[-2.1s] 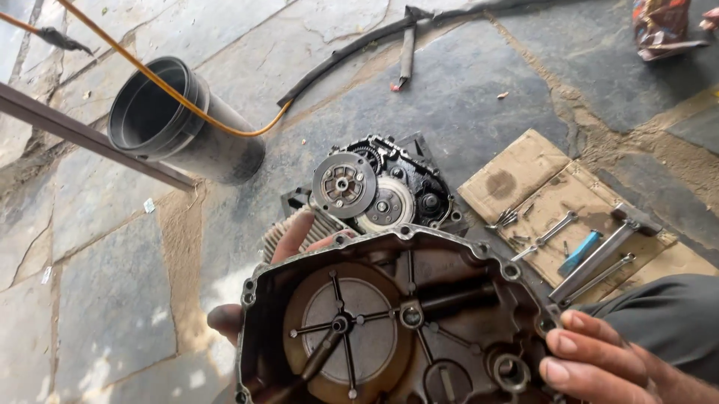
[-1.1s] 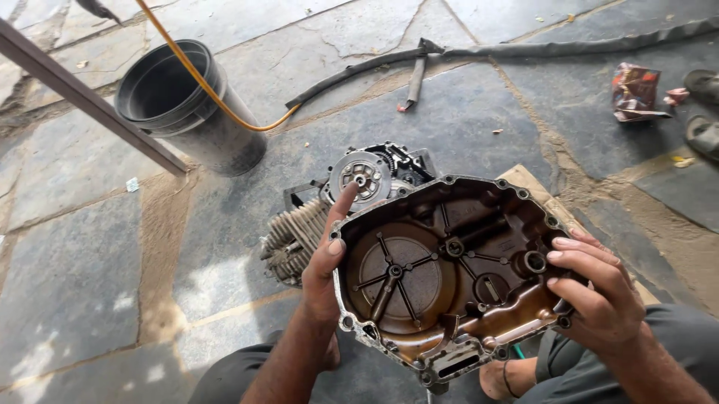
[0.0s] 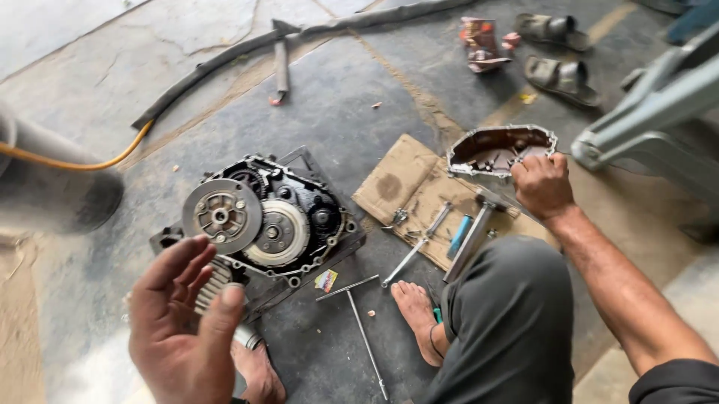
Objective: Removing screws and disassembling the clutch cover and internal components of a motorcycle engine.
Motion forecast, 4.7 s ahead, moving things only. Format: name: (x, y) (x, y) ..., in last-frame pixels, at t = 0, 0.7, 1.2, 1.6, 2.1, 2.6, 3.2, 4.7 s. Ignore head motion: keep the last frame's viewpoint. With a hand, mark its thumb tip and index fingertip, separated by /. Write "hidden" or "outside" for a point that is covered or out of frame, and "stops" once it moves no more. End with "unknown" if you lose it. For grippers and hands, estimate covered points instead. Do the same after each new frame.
oil-stained metal clutch cover: (501, 153) (438, 153) (427, 183) (362, 292) stops
left hand: (230, 285)/(175, 248) (265, 299)/(203, 266) (190, 305)/(104, 269) (158, 305)/(91, 292) (174, 334)/(110, 315) (216, 332)/(159, 311) (252, 335)/(199, 302) (265, 324)/(214, 288)
right hand: (518, 170)/(519, 176) (464, 188)/(467, 192) (437, 153)/(436, 146) (361, 141)/(344, 161) (391, 222)/(347, 185) (383, 222)/(362, 209) (340, 238)/(328, 216) (365, 212)/(351, 180)

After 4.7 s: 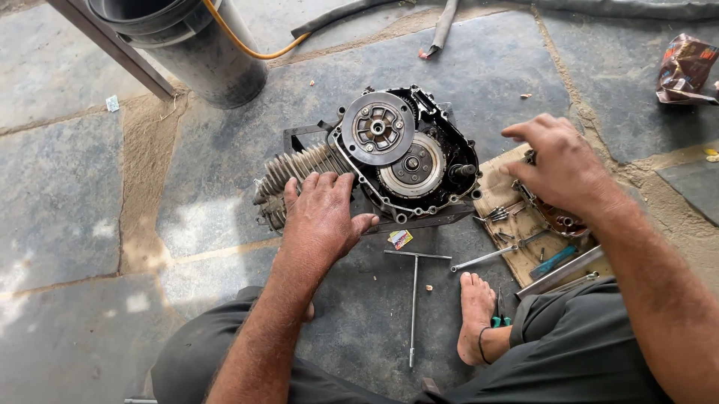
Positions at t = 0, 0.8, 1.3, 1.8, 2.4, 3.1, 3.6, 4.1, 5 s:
left hand: (375, 223)/(347, 175) (374, 220)/(345, 180) (326, 181)/(284, 144) (393, 186)/(341, 100) (394, 176)/(342, 94) (410, 169)/(351, 110) (401, 174)/(347, 97) (404, 172)/(350, 104) (370, 155)/(359, 156)
right hand: (504, 170)/(505, 135) (513, 167)/(491, 154) (497, 176)/(505, 153) (495, 187)/(506, 158) (502, 191)/(511, 158) (492, 191)/(502, 158) (492, 191)/(501, 159) (491, 192)/(500, 158) (501, 189)/(514, 155)

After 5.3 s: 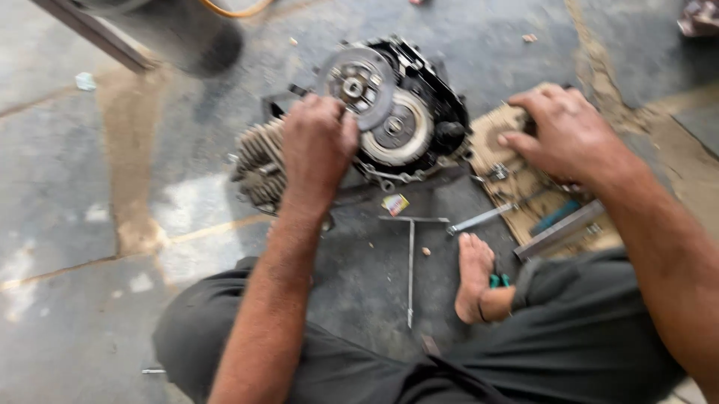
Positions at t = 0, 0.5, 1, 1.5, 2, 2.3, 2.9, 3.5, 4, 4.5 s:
oil-stained metal clutch cover: (559, 139) (548, 144) (531, 153) stops
long steel ring spanner: hidden hidden hidden hidden hidden hidden hidden hidden (381, 185) (360, 188)
round steel clutch plate: (355, 86) (354, 89) (356, 92) (341, 94) (339, 92) (339, 92) (339, 92) (350, 94) (358, 89) (358, 87)
left hand: (352, 118)/(340, 116) (348, 115)/(340, 115) (354, 116)/(339, 112) (344, 118)/(328, 118) (306, 101)/(297, 98) (302, 118)/(289, 114) (301, 138)/(266, 114) (313, 94)/(282, 76) (335, 92)/(315, 84) (351, 107)/(315, 79)
right hand: (501, 142)/(515, 103) (528, 150)/(530, 144) (653, 123)/(672, 119) (612, 187)/(612, 175) (589, 219)/(591, 213) (602, 228)/(602, 224) (596, 205)/(592, 204) (696, 133)/(684, 138) (384, 201)/(382, 216) (359, 201)/(351, 216)

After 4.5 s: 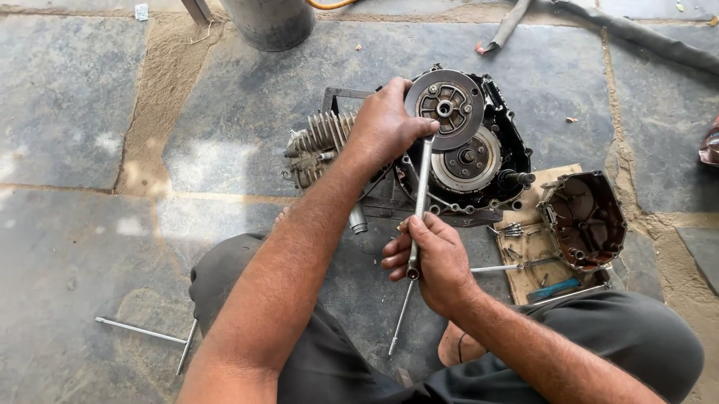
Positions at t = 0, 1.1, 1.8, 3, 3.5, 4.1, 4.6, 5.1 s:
long steel ring spanner: (420, 204) (496, 188) (495, 190) (539, 126) (520, 154) (497, 170) (492, 155) (551, 85)
round steel clutch plate: (445, 109) (447, 112) (454, 116) (450, 124) (464, 115) (461, 117) (454, 116) (462, 114)
left hand: (439, 126)/(408, 87) (433, 117)/(418, 82) (463, 182)/(469, 75) (430, 140)/(399, 100) (499, 156)/(436, 68) (498, 149)/(438, 69) (488, 151)/(442, 71) (488, 156)/(448, 70)
right hand: (416, 217)/(403, 228) (502, 215)/(503, 188) (493, 204)/(507, 188) (536, 133)/(535, 130) (523, 148)/(522, 155) (500, 155)/(490, 161) (491, 153)/(499, 156) (522, 103)/(523, 98)

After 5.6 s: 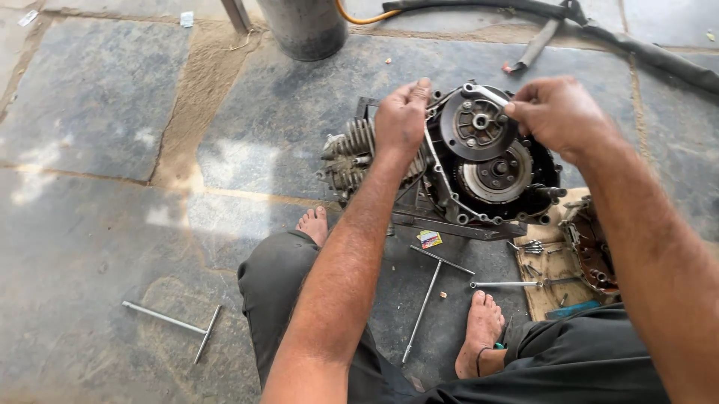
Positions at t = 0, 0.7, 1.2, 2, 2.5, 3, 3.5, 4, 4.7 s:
long steel ring spanner: (515, 110) (491, 165) (497, 151) (539, 50) (617, 133) (678, 202) (509, 185) (552, 175) (582, 210)
left hand: (433, 80)/(422, 80) (452, 103)/(450, 93) (454, 102)/(450, 97) (457, 101)/(455, 93) (463, 111)/(467, 108) (471, 107)/(468, 108) (480, 97)/(468, 96) (477, 108)/(467, 104) (478, 109)/(469, 102)
right hand: (508, 113)/(511, 119) (484, 136)/(478, 149) (484, 134)/(480, 143) (509, 77)/(512, 68) (618, 126)/(612, 142) (688, 175)/(671, 180) (508, 188)/(502, 185) (546, 174)/(537, 173) (573, 187)/(567, 186)

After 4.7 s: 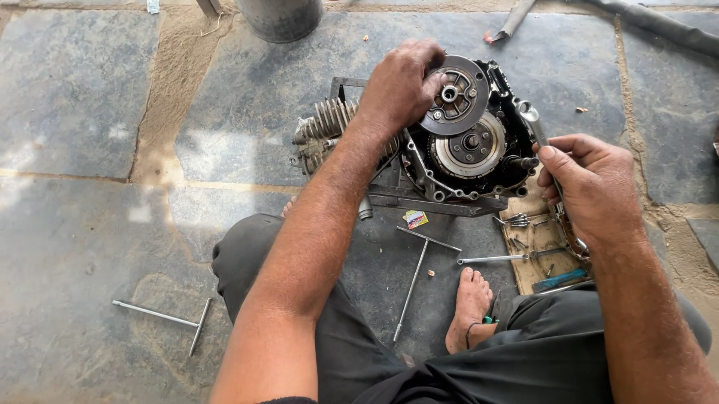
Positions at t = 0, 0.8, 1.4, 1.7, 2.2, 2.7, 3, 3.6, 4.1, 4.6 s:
long steel ring spanner: (553, 174) (541, 175) (542, 180) (537, 178) (538, 178) (540, 178) (541, 179) (531, 181) stops
left hand: (443, 78)/(434, 72) (435, 86)/(433, 73) (437, 92)/(433, 84) (442, 86)/(427, 89) (443, 90)/(424, 91) (434, 85)/(421, 89) (428, 85)/(437, 77) (442, 86)/(426, 83) (442, 85)/(426, 77) (439, 76)/(428, 71)
right hand: (542, 151)/(537, 151) (539, 173)/(531, 171) (537, 176)/(530, 174) (535, 179)/(527, 177) (537, 180)/(528, 175) (540, 180)/(532, 173) (541, 177)/(532, 171) (530, 181)/(525, 176) stops

